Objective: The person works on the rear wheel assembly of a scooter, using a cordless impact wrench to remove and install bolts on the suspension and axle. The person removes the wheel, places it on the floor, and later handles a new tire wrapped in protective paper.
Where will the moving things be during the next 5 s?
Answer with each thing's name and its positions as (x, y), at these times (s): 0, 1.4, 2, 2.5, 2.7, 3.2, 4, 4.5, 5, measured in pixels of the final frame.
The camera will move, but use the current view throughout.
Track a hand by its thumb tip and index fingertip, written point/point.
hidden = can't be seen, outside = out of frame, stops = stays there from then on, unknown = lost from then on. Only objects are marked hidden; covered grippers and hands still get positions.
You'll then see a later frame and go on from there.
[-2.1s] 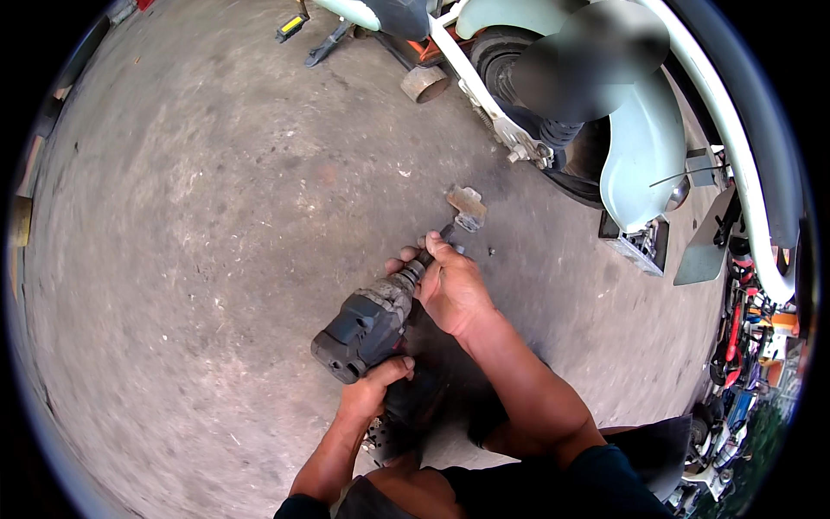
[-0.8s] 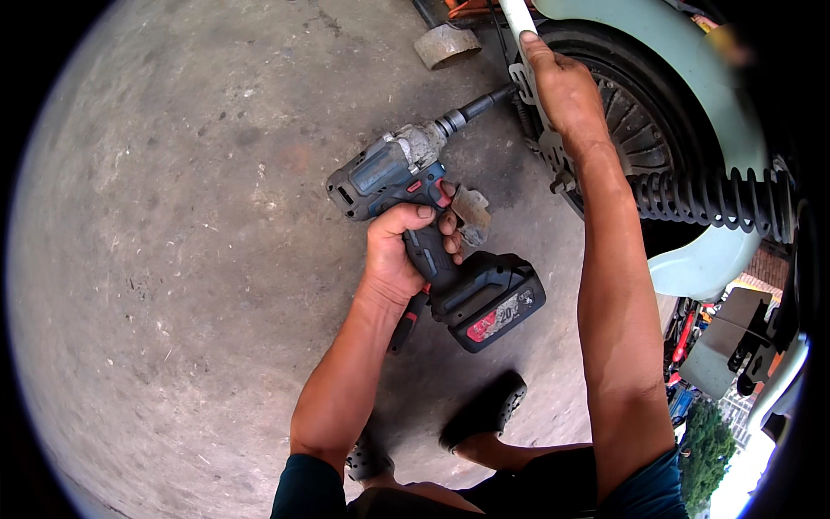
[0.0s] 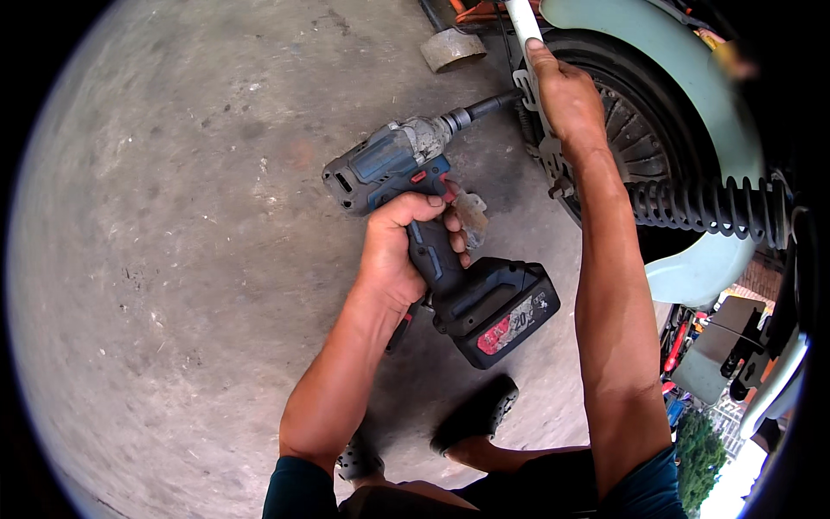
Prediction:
cordless impact wrench: (412, 201) (405, 207) (331, 297) (320, 357) (314, 366) (297, 344) (254, 326) stops
left hand: (435, 203)/(454, 189) (418, 212)/(442, 196) (345, 313)/(360, 292) (333, 374)/(348, 342) (326, 381)/(341, 350) (309, 354)/(321, 328) (264, 332)/(272, 318) stops
right hand: (529, 40)/(540, 75) (528, 41)/(540, 69) (488, 133)/(510, 114) (430, 197)/(429, 208) (447, 216)/(434, 223) (527, 174)/(518, 171) (530, 148)/(520, 149) stops

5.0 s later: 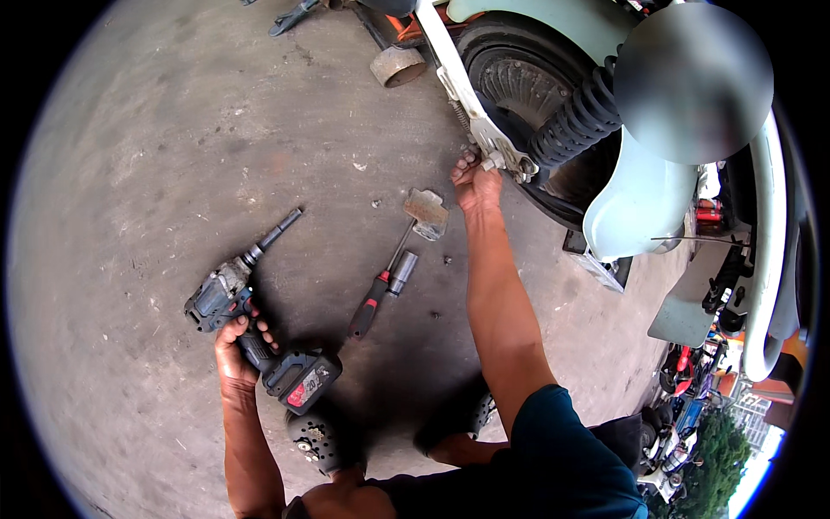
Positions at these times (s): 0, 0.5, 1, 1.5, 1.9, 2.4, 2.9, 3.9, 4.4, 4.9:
left hand: (240, 318)/(251, 311) (240, 319)/(251, 311) (243, 319)/(254, 311) (283, 233)/(269, 200) (471, 150)/(424, 87) (422, 164)/(420, 128) outside outside/(498, 512) outside/(493, 514) outside
right hand: (482, 148)/(471, 145) (480, 147)/(471, 143) (481, 153)/(476, 144) (492, 148)/(478, 145) (495, 147)/(485, 146) (493, 147)/(482, 140) (480, 149)/(469, 139) (482, 129)/(472, 123) (467, 143)/(455, 130) (468, 150)/(455, 142)

